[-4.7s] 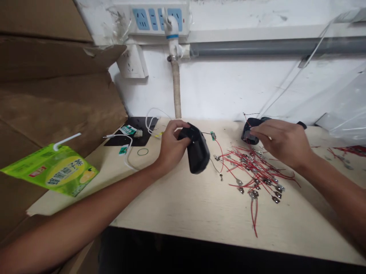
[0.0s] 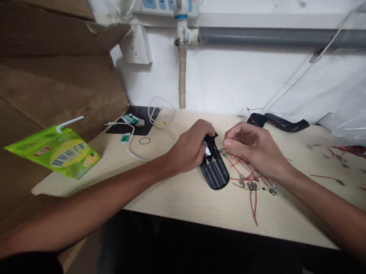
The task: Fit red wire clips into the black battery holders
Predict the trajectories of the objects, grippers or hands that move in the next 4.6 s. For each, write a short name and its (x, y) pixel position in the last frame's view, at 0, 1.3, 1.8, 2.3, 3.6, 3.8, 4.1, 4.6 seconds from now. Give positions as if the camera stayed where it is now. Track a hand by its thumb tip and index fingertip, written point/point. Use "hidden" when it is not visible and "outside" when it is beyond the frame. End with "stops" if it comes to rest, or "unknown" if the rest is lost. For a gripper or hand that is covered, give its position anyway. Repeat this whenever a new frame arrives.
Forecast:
black battery holder: (213, 164) (207, 163) (210, 169) (210, 171) (208, 175) (208, 174) (209, 173) (210, 176)
left hand: (197, 144)/(215, 139) (192, 143)/(211, 137) (196, 147)/(217, 143) (197, 148)/(216, 144) (204, 149)/(218, 148) (205, 148)/(217, 147) (205, 146)/(218, 146) (207, 148)/(225, 148)
right hand: (220, 145)/(228, 143) (229, 151)/(230, 142) (219, 154)/(218, 147) (216, 154)/(217, 150) (215, 164)/(215, 164) (215, 162)/(213, 161) (212, 161)/(216, 157) (214, 164)/(216, 159)

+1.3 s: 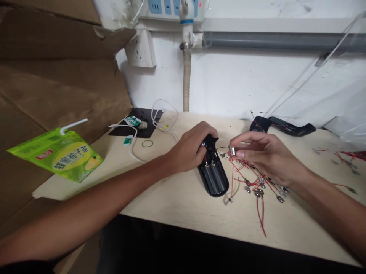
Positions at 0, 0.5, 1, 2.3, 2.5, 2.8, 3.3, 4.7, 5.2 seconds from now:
black battery holder: (212, 168) (215, 175) (215, 176) (213, 180) (214, 180) (215, 179) (216, 182) (225, 153) (225, 151)
left hand: (196, 147)/(217, 141) (201, 151)/(223, 147) (201, 152)/(222, 148) (209, 153)/(224, 153) (210, 152)/(223, 152) (210, 150)/(224, 151) (213, 152)/(232, 153) (223, 147)/(215, 136) (225, 154)/(231, 140)
right hand: (236, 156)/(237, 147) (225, 159)/(224, 152) (222, 159)/(222, 155) (220, 169)/(220, 169) (220, 167)/(217, 166) (217, 166)/(222, 162) (219, 169)/(222, 164) (226, 160)/(222, 147) (235, 165)/(224, 148)

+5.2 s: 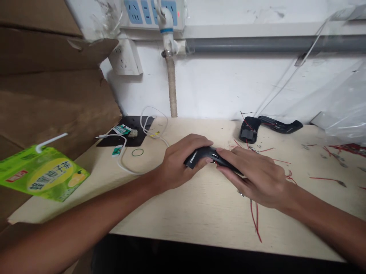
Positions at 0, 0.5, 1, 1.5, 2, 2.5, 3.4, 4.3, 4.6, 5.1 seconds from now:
black battery holder: (213, 157) (213, 154) (210, 159) (236, 268) hidden hidden hidden hidden hidden hidden
black battery holder: (249, 129) (249, 129) (249, 129) (249, 129) (249, 129) (248, 128) (207, 170) (214, 176) stops
red wire clip: hidden hidden hidden hidden hidden hidden hidden (219, 152) (225, 150) (212, 163)
left hand: (212, 160)/(217, 146) (210, 147)/(206, 142) (195, 146)/(202, 140) (197, 144)/(202, 156) (199, 163)/(201, 165) (200, 163)/(200, 165) (208, 147)/(207, 144) (211, 155)/(210, 158) (213, 159)/(211, 162) (201, 158)/(211, 151)
right hand: (225, 170)/(212, 154) (224, 169)/(212, 151) (218, 159)/(214, 151) (234, 253)/(219, 243) outside/(214, 268) (257, 139)/(241, 130) unknown

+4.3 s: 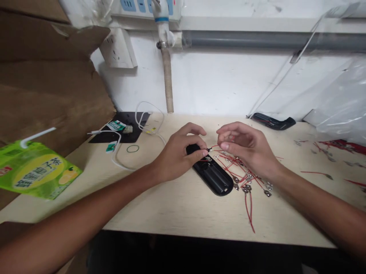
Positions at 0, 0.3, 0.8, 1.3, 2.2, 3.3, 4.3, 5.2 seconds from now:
black battery holder: (210, 170) (212, 171) (211, 174) (208, 182) (208, 186) (208, 182) (209, 174) (208, 187)
red wire clip: (215, 147) (221, 145) (209, 158) (206, 165) (206, 172) (200, 163) (202, 163) (200, 185)
left hand: (207, 150)/(206, 154) (210, 154)/(207, 157) (197, 154)/(208, 147) (190, 158)/(208, 152) (196, 156)/(207, 157) (195, 157)/(204, 158) (192, 144)/(208, 138) (183, 130)/(186, 113)
right hand: (220, 146)/(219, 136) (212, 155)/(210, 151) (205, 165)/(207, 166) (203, 172)/(205, 173) (205, 172)/(206, 180) (200, 172)/(210, 165) (201, 175)/(200, 162) (206, 197)/(203, 184)

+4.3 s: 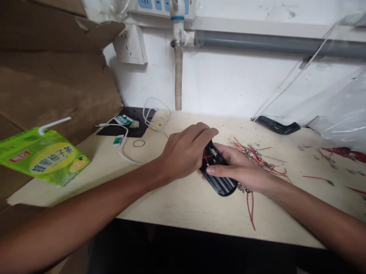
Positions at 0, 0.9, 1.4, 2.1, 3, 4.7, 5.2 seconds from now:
black battery holder: (217, 169) (213, 180) hidden hidden hidden hidden hidden
black battery holder: (278, 126) (278, 126) (278, 126) (283, 125) (204, 151) hidden (210, 168)
red wire clip: (208, 159) (206, 180) hidden hidden hidden hidden hidden
left hand: (200, 141)/(215, 136) (193, 126)/(197, 110) (199, 131)/(200, 126) (197, 132)/(199, 131) (200, 142)/(207, 133) unknown
right hand: (207, 171)/(206, 159) (212, 192)/(208, 179) outside/(206, 244) (287, 125)/(290, 125) (230, 144)/(223, 140) unknown

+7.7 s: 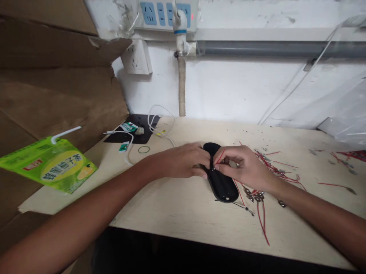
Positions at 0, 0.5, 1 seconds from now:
red wire clip: (221, 157) (220, 165) (222, 168)
right hand: (219, 166)/(217, 170) (220, 165)/(214, 172) (223, 168)/(223, 177)

